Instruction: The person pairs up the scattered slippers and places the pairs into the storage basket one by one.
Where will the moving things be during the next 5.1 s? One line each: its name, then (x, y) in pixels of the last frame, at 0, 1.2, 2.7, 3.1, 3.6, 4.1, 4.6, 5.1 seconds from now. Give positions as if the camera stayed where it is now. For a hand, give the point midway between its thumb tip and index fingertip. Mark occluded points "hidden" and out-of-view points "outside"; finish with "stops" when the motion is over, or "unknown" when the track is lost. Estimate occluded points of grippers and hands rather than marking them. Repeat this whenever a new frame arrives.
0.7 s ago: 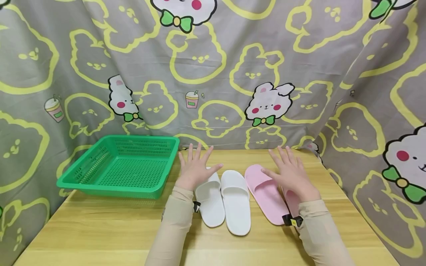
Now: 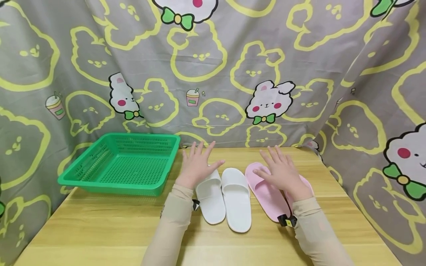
left hand: (220, 151) (215, 162) (215, 174) (216, 178) (215, 177) (214, 177) stops
right hand: (259, 161) (236, 169) (226, 179) (226, 181) (227, 181) (227, 181) (228, 180) (231, 176)

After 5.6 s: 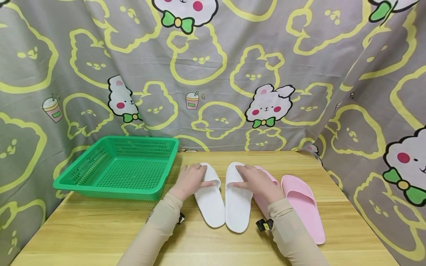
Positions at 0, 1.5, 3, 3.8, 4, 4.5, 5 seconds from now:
white slipper: (209, 195) (211, 189) (214, 176) (214, 170) (214, 168) stops
white slipper: (238, 197) (244, 190) (249, 180) (250, 177) (250, 175) (252, 172) (252, 169)
left hand: (211, 178) (209, 169) (208, 158) (205, 153) stops
right hand: (233, 177) (245, 169) (257, 162) (261, 159) (262, 158) (266, 155) (269, 153)

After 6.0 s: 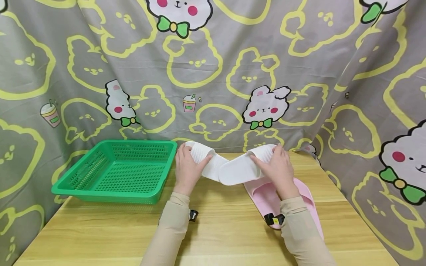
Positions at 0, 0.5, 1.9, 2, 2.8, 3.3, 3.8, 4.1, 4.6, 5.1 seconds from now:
white slipper: (213, 164) (212, 164) (211, 162) (212, 162) (213, 161) (213, 161) (213, 161) (212, 160) (208, 159) (204, 157)
white slipper: (248, 167) (245, 166) (244, 164) (244, 164) (242, 164) (241, 165) (240, 165) (238, 164) (235, 163) (231, 161)
left hand: (201, 153) (202, 153) (206, 157) (206, 157) (208, 158) (209, 159) (208, 158) (206, 158) (203, 156) (199, 155)
right hand: (264, 153) (264, 154) (266, 153) (266, 153) (264, 153) (262, 154) (259, 154) (257, 155) (254, 152) (249, 150)

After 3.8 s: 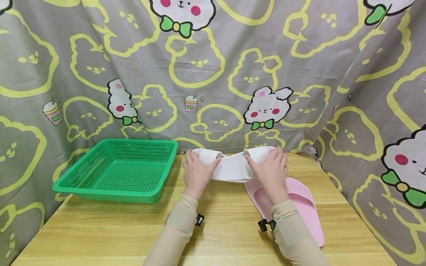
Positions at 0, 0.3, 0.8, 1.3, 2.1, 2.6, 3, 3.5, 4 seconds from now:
white slipper: (214, 161) (213, 160) (209, 159) (206, 157) (203, 157) stops
white slipper: (241, 166) (239, 165) (236, 163) (232, 161) stops
left hand: (209, 158) (207, 158) (204, 156) (200, 155) (199, 155) (199, 154) stops
right hand: (260, 155) (259, 156) (256, 153) (250, 151) (245, 158) (245, 160) (245, 161) stops

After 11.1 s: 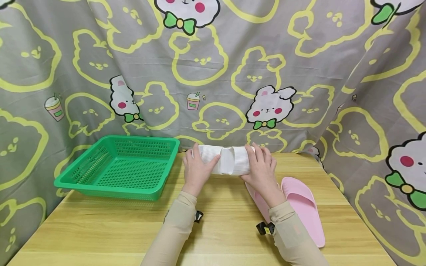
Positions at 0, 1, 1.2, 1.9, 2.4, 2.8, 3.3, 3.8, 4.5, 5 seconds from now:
white slipper: (214, 155) (215, 155) (215, 155) (216, 155) (218, 156) (220, 156) stops
white slipper: (232, 160) (233, 160) (233, 159) (233, 159) (235, 158) (238, 157) stops
left hand: (207, 150) (208, 150) (208, 150) (208, 149) (210, 150) (214, 156) stops

